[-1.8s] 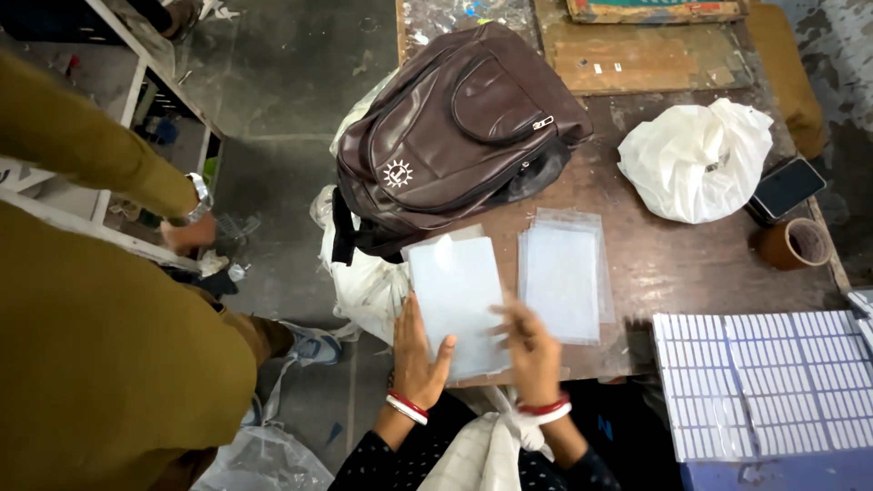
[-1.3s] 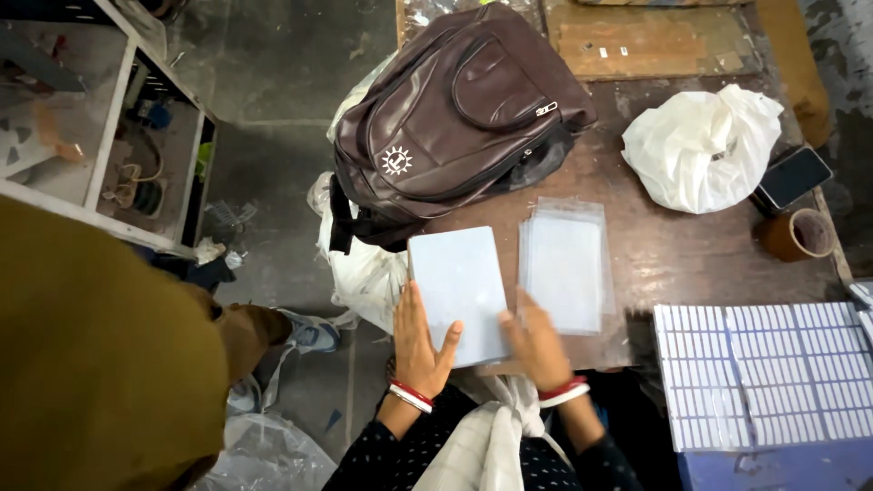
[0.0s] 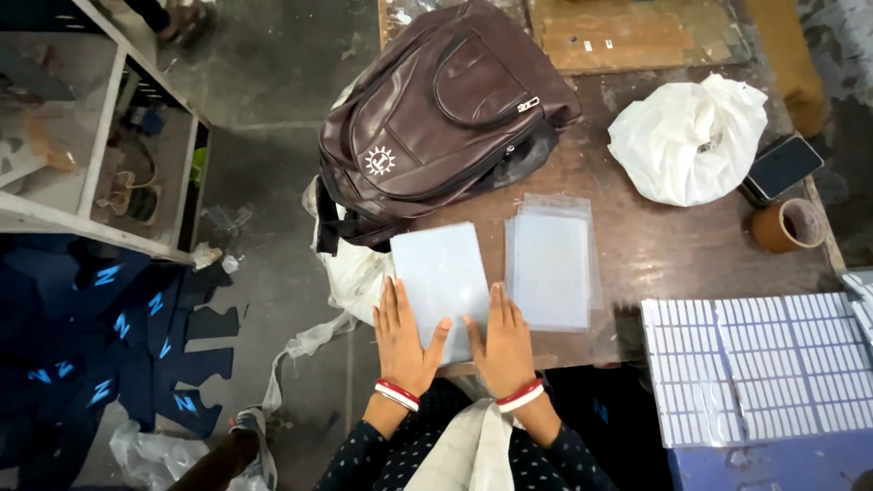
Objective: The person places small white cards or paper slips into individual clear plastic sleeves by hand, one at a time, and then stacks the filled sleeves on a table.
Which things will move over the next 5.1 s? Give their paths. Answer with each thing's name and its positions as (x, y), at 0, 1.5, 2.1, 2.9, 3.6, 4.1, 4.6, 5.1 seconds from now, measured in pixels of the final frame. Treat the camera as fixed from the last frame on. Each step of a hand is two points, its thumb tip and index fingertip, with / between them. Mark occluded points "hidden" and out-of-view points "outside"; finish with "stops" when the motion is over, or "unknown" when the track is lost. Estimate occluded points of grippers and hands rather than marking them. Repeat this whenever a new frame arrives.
clear plastic sleeve: (441, 291) (438, 287) (488, 270) (547, 262) (547, 262) hidden hidden hidden
clear plastic sleeve: hidden hidden hidden (434, 288) (436, 290) (557, 258) (548, 263) hidden
clear plastic sleeve: hidden hidden hidden hidden hidden hidden (437, 292) (543, 258)
left hand: (448, 321)/(394, 279) (443, 321)/(391, 281) (440, 319)/(389, 278) (443, 316)/(391, 274) (434, 313)/(386, 276) (407, 305)/(393, 278) stops
right hand: (467, 321)/(487, 289) (479, 295)/(486, 279) (540, 291)/(541, 269) (470, 314)/(482, 281) (479, 298)/(485, 290) (592, 280)/(599, 276) (459, 318)/(489, 283) (575, 284)/(577, 273)

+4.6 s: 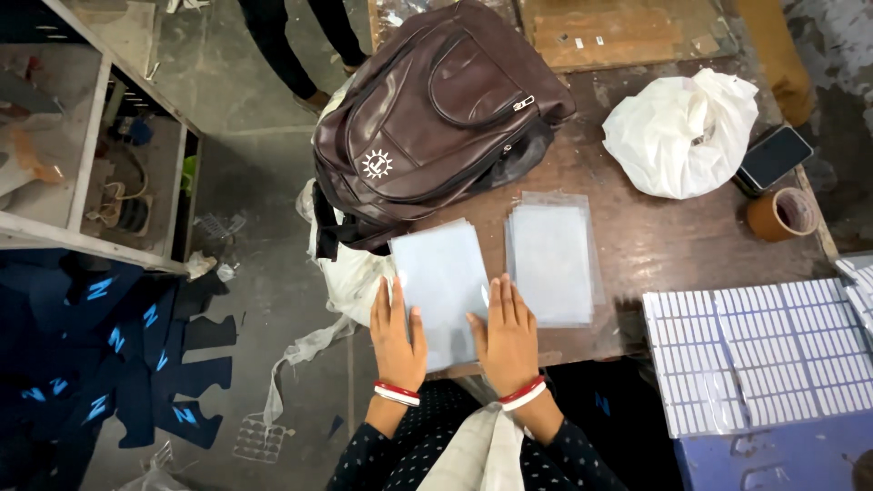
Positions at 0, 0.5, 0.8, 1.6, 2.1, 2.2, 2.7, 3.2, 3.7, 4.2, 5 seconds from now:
clear plastic sleeve: (442, 293) (547, 255) (550, 260) hidden hidden hidden hidden hidden hidden hidden hidden
clear plastic sleeve: hidden hidden (444, 294) (549, 262) (543, 261) (543, 261) hidden hidden hidden hidden hidden
clear plastic sleeve: hidden hidden hidden (446, 296) (438, 290) (466, 285) (550, 260) hidden hidden hidden hidden
clear plastic sleeve: hidden hidden hidden hidden hidden hidden hidden (445, 293) (524, 282) (520, 280) (546, 260)
clear plastic sleeve: hidden hidden hidden hidden hidden hidden hidden hidden hidden (484, 287) (450, 304)
left hand: (417, 310)/(396, 278) (417, 312)/(394, 281) (420, 312)/(396, 280) (423, 311)/(393, 277) (429, 310)/(389, 274) (430, 311)/(388, 275) (440, 314)/(397, 274) (440, 314)/(396, 274) (444, 318)/(396, 278) (455, 317)/(452, 289) (392, 314)/(410, 301)
right hand: (465, 318)/(493, 282) (579, 280)/(581, 269) (502, 311)/(515, 284) (577, 282)/(604, 264) (481, 316)/(486, 293) (517, 302)/(516, 283) (476, 310)/(491, 279) (591, 279)/(600, 265) (539, 290)/(541, 277) (546, 282)/(549, 268) (502, 304)/(499, 295)

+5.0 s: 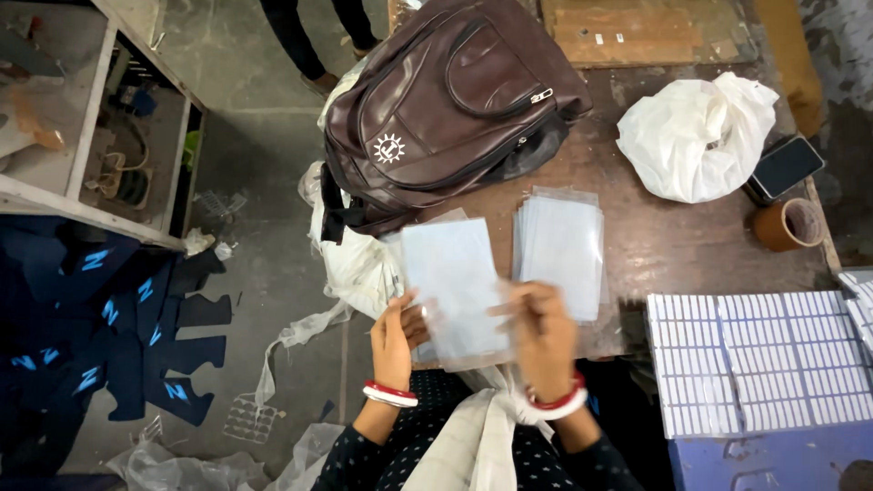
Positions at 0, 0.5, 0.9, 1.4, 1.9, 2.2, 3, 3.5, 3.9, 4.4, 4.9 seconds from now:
clear plastic sleeve: (461, 295) (562, 258) hidden hidden hidden hidden hidden hidden hidden hidden hidden
clear plastic sleeve: hidden (458, 289) (550, 254) (562, 262) (562, 262) (562, 262) hidden hidden hidden hidden hidden
clear plastic sleeve: hidden hidden hidden (452, 288) (484, 268) (629, 251) (564, 259) (564, 259) (564, 259) hidden hidden
clear plastic sleeve: hidden hidden hidden hidden hidden hidden (457, 285) (457, 285) (466, 289) (561, 255) (566, 257)
left hand: (400, 302)/(418, 290) (431, 313)/(423, 288) (432, 314)/(425, 290) (441, 310)/(401, 275) (436, 312)/(402, 275) (429, 310)/(401, 277) (468, 333)/(412, 286) (465, 332)/(410, 285) (462, 333)/(411, 283) (473, 352)/(408, 286) (479, 350)/(412, 285)
right hand: (516, 297)/(513, 287) (534, 291)/(538, 282) (583, 288)/(585, 283) (476, 320)/(505, 283) (540, 294)/(535, 271) (663, 289)/(664, 272) (490, 332)/(514, 299) (489, 331)/(502, 299) (520, 321)/(519, 301) (567, 301)/(579, 280) (484, 323)/(490, 300)

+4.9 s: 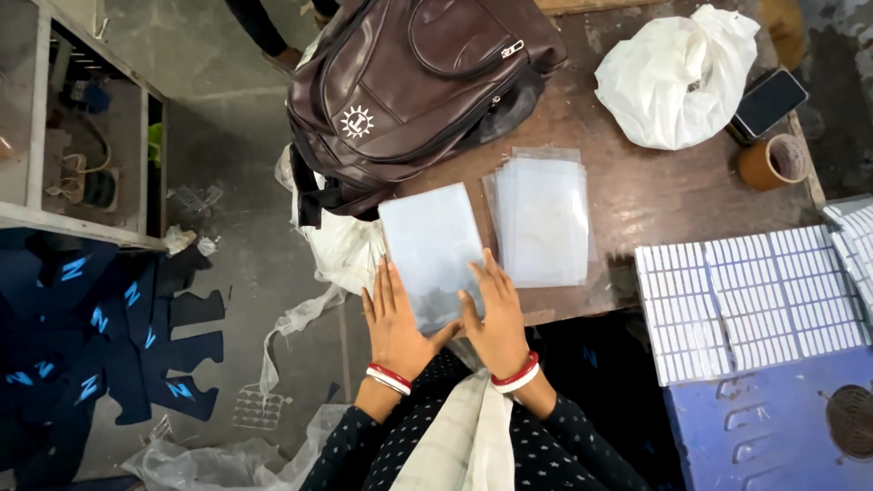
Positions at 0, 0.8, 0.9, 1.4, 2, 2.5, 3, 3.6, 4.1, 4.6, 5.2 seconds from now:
clear plastic sleeve: (435, 255) (435, 262) (434, 260) (434, 262) (440, 266) (542, 223) hidden hidden hidden hidden hidden
clear plastic sleeve: hidden hidden hidden (429, 264) (432, 270) (436, 265) (541, 224) (540, 221) hidden hidden hidden
clear plastic sleeve: hidden hidden hidden hidden hidden hidden (432, 260) (432, 260) (545, 219) (544, 220) hidden
left hand: (461, 323)/(386, 265) (452, 324)/(384, 269) (437, 315)/(382, 272) (405, 298)/(387, 268) (417, 295)/(399, 276) (406, 289)/(405, 278) (436, 288)/(428, 254) (435, 298)/(385, 264) (427, 297)/(388, 264) (429, 302)/(386, 264) (437, 301)/(385, 262)
right hand: (463, 297)/(467, 272) (481, 275)/(480, 258) (478, 275)/(479, 257) (474, 277)/(477, 253) (479, 276)/(476, 258) (568, 239)/(576, 226) (558, 248)/(554, 234) (462, 286)/(485, 248) (579, 242)/(584, 222) (456, 288)/(483, 246) (567, 247)/(586, 225)

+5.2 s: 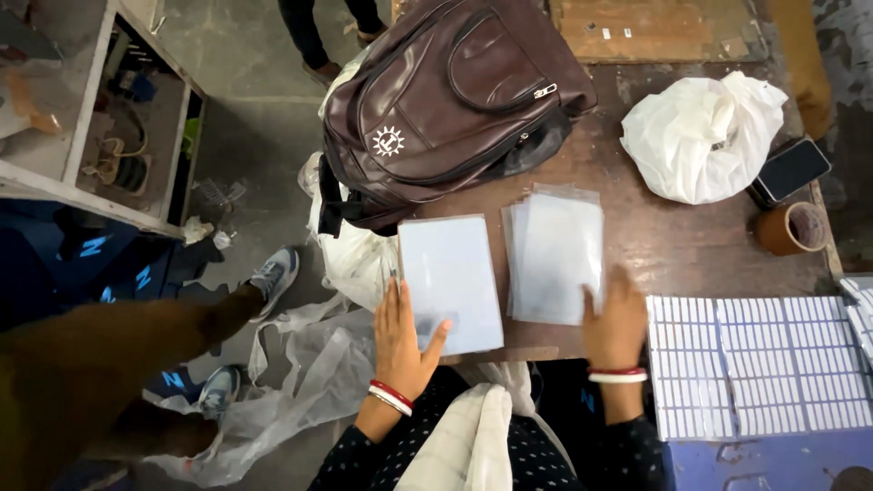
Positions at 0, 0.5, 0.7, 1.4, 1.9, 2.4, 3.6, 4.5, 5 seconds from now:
clear plastic sleeve: (450, 284) (450, 284) (446, 283) (553, 257) hidden hidden hidden hidden hidden
clear plastic sleeve: hidden hidden hidden (442, 282) (542, 251) (555, 254) hidden hidden hidden
clear plastic sleeve: hidden hidden hidden hidden hidden (447, 280) (539, 262) hidden hidden
clear plastic sleeve: hidden hidden hidden hidden hidden hidden (447, 288) (546, 265) (556, 265)
left hand: (446, 325)/(400, 281) (451, 326)/(405, 279) (447, 323)/(401, 280) (438, 311)/(388, 274) (440, 305)/(395, 269) (448, 302)/(398, 268) (440, 316)/(403, 275) stops
right hand: (578, 286)/(599, 267) (466, 317)/(491, 278) (499, 303)/(499, 273) (465, 309)/(493, 272) (536, 275)/(537, 257) (478, 296)/(500, 267) (565, 287)/(569, 265) (576, 294)/(580, 270) (463, 313)/(489, 280)

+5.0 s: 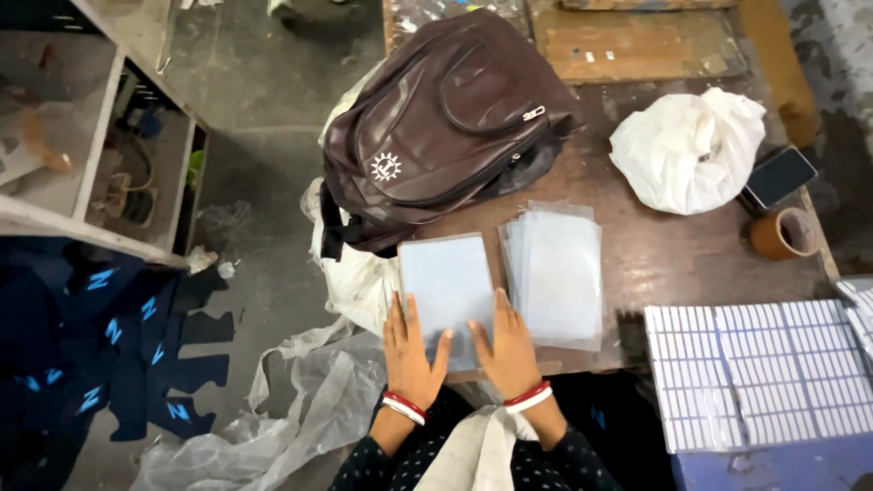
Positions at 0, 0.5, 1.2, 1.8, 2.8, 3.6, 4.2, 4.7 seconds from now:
clear plastic sleeve: (447, 300) (561, 283) (563, 284) hidden hidden hidden hidden hidden
clear plastic sleeve: hidden (455, 305) (450, 304) (564, 283) hidden hidden hidden hidden
clear plastic sleeve: hidden hidden hidden (452, 306) (589, 282) (563, 278) hidden hidden
clear plastic sleeve: hidden hidden hidden hidden (454, 309) (512, 295) (566, 281) (566, 281)
left hand: (449, 335)/(407, 293) (451, 334)/(407, 293) (458, 337)/(406, 296) (460, 337)/(403, 298) (430, 341)/(407, 297) (443, 339)/(405, 298) (455, 335)/(403, 298) (456, 335)/(405, 298)
right hand: (471, 325)/(495, 293) (592, 308)/(592, 286) (488, 333)/(499, 298) (480, 334)/(504, 302) (596, 305)/(590, 299) (542, 314)/(541, 296) (476, 329)/(499, 294) (476, 331)/(491, 290)

